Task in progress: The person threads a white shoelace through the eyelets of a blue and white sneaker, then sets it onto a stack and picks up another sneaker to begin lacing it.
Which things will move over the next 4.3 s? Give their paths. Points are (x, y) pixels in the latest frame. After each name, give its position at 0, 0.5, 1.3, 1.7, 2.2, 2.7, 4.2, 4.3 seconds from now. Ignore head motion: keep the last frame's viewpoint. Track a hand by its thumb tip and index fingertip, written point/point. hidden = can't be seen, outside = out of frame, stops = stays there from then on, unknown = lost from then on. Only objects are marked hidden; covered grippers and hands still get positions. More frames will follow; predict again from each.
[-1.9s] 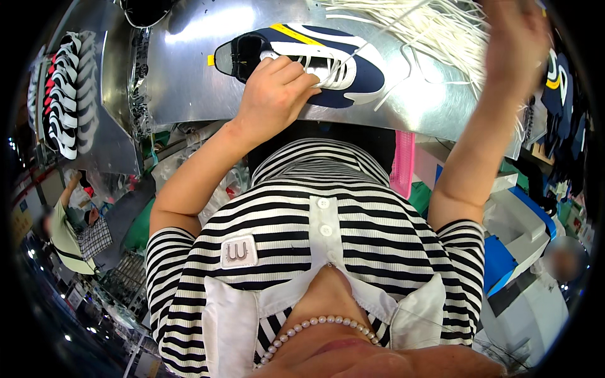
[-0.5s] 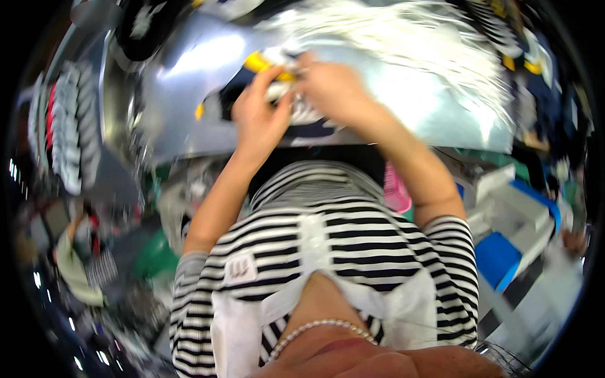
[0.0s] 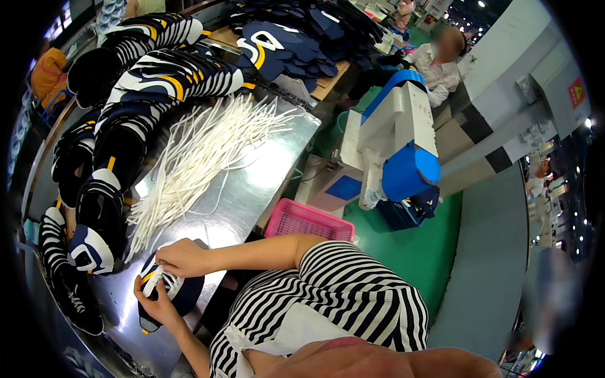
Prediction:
navy and white sneaker upper: (170, 288) (172, 283) (146, 306) (154, 305) (155, 303) (153, 295) (164, 298) (164, 298)
small metal lacing awl: hidden hidden (204, 267) (190, 273) (189, 276) hidden (192, 269) (192, 269)
left hand: (158, 283)/(140, 276) (164, 289)/(151, 278) (164, 293)/(148, 282) (178, 296)/(170, 291) (184, 289)/(172, 289) (188, 291)/(178, 285) (175, 286)/(174, 284) (175, 285)/(173, 283)
right hand: (166, 269)/(164, 264) (170, 288)/(163, 284) (194, 285)/(188, 284) (182, 286)/(188, 286) (190, 283)/(190, 276) (184, 282)/(189, 276) (190, 272)/(186, 271) (191, 271)/(186, 271)

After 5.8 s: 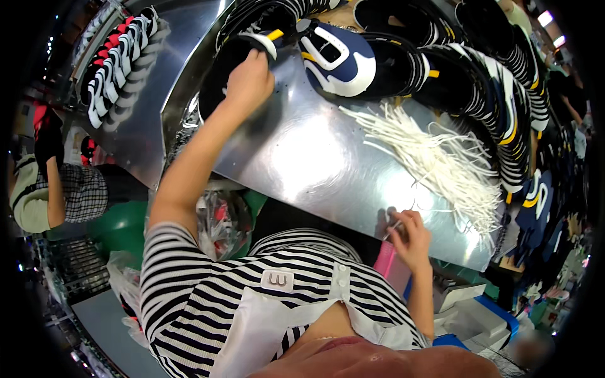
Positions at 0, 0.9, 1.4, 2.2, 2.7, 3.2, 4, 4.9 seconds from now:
navy and white sneaker upper: (230, 76) (269, 70) stops
navy and white sneaker upper: (345, 62) (324, 51) (318, 172) (331, 158) (340, 153) (335, 159) (323, 163) (328, 162)
white shoelace: hidden hidden hidden (352, 186) (362, 186) (354, 203) (338, 218) (345, 211)
small metal lacing awl: (397, 230) (379, 212) (350, 155) (369, 173) (378, 182) (371, 188) hidden (368, 189)
left hand: (265, 73)/(261, 61) (275, 55)/(282, 45) (298, 168)/(307, 156) (344, 158)/(344, 163) (356, 158)/(364, 167) (353, 169)/(355, 168) (345, 180)/(349, 174) (348, 176)/(352, 175)
right hand: (391, 230)/(395, 216) (385, 215)/(388, 212) (335, 157)/(335, 149) (371, 153)/(367, 149) (365, 176)/(363, 177) (366, 189)/(367, 184) (353, 171)/(359, 168) (368, 192)/(372, 187)

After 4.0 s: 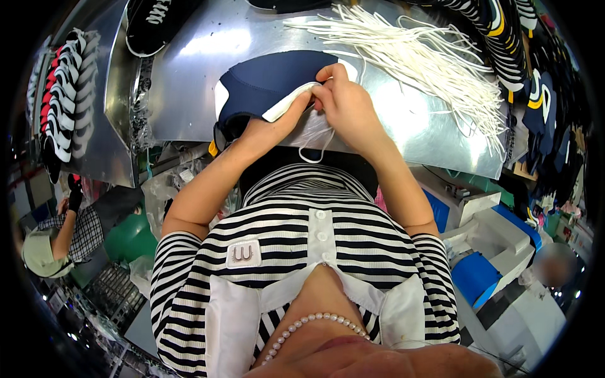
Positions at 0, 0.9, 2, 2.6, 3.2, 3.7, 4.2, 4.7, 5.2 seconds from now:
navy and white sneaker upper: (282, 90) (285, 88) (284, 92) (286, 53) (298, 92) (308, 87) (314, 89) stops
white shoelace: (317, 146) (322, 136) (316, 133) (319, 91) (348, 134) (332, 70) (351, 73) (352, 72) (341, 90)
small metal lacing awl: hidden (339, 103) (376, 79) (343, 94) (346, 79) (349, 67) (342, 106) (337, 103) (361, 91)
left hand: (309, 100)/(313, 92) (312, 95)/(317, 93) (294, 88)/(292, 80) (304, 89)/(303, 77) (302, 101)/(300, 89) (324, 96)/(315, 91) (319, 90)/(311, 87) (317, 97)/(317, 85) (302, 110)/(324, 99)
right hand: (317, 88)/(324, 82) (340, 107)/(344, 99) (342, 86)/(357, 70) (321, 91)/(319, 94) (354, 146)/(353, 144) (331, 66)/(335, 56) (340, 111)/(344, 107) (337, 106)/(343, 100) (338, 125)/(346, 114)

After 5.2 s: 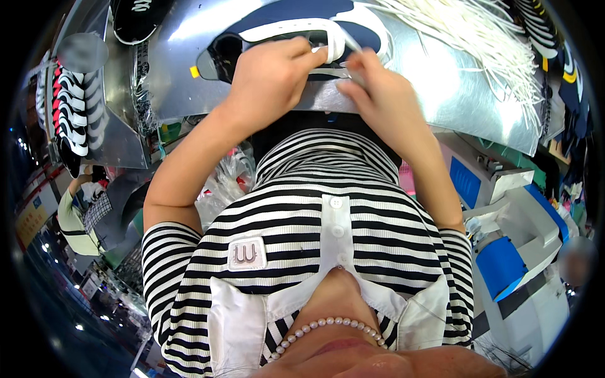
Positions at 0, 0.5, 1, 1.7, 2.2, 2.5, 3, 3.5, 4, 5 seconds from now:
navy and white sneaker upper: (298, 40) (239, 37) (250, 41) (298, 37) (304, 14) (304, 14) (288, 32) (295, 33) (295, 42) (297, 39)
white shoelace: (345, 40) (323, 86) (327, 92) (252, 23) (298, 17) (325, 18) (321, 39) (325, 41) (316, 37) (293, 25)
small metal lacing awl: (370, 41) (400, 25) (390, 33) (413, 40) (418, 33) (358, 19) (344, 23) (354, 42) (348, 28) (338, 6)
left hand: (301, 66)/(325, 52) (299, 55)/(302, 56) (290, 43)/(291, 38) (119, 25)/(118, 23) outside (318, 5)/(319, 0) (320, 21)/(313, 34) (313, 35)/(309, 37) (312, 51)/(315, 40) (195, 67)/(194, 41)
right hand: (345, 81)/(355, 67) (357, 28)/(382, 15) (351, 38)/(381, 28) (380, 38)/(393, 27) (393, 23)/(400, 16) (336, 15)/(336, 14) (321, 32)/(336, 14) (338, 43)/(342, 28) (319, 46)/(334, 25) (331, 12)/(341, 3)

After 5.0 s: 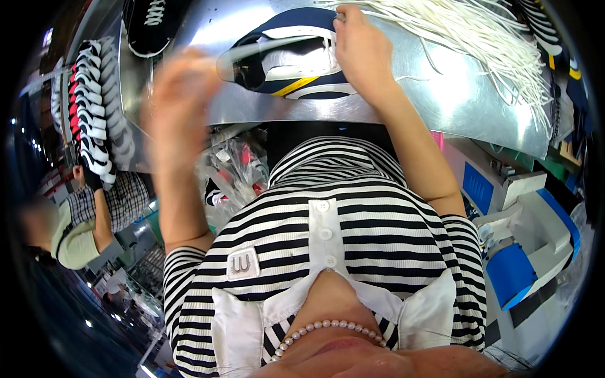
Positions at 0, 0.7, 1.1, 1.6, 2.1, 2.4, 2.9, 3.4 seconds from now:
navy and white sneaker upper: (298, 55) (292, 59) (286, 57) (285, 65) (278, 84) (280, 85) (285, 84) (283, 62)
white shoelace: (293, 43) (325, 58) (321, 60) (328, 97) (332, 85) (336, 89) (341, 94) (327, 54)
small metal lacing awl: (338, 17) (339, 87) (334, 80) (326, 71) (335, 45) (340, 48) (342, 72) (365, 47)
left hand: (204, 86)/(201, 62) (308, 76)/(297, 66) (314, 84)/(311, 74) (317, 99)/(313, 92) (313, 76)/(294, 42) (316, 74)/(299, 45) (313, 74)/(303, 43) (296, 49)/(285, 21)
right hand: (333, 23)/(341, 14) (334, 90)/(339, 81) (322, 73)/(332, 71) (318, 84)/(310, 71) (310, 57)/(312, 55) (321, 58)/(321, 49) (335, 75)/(340, 67) (356, 56)/(360, 47)

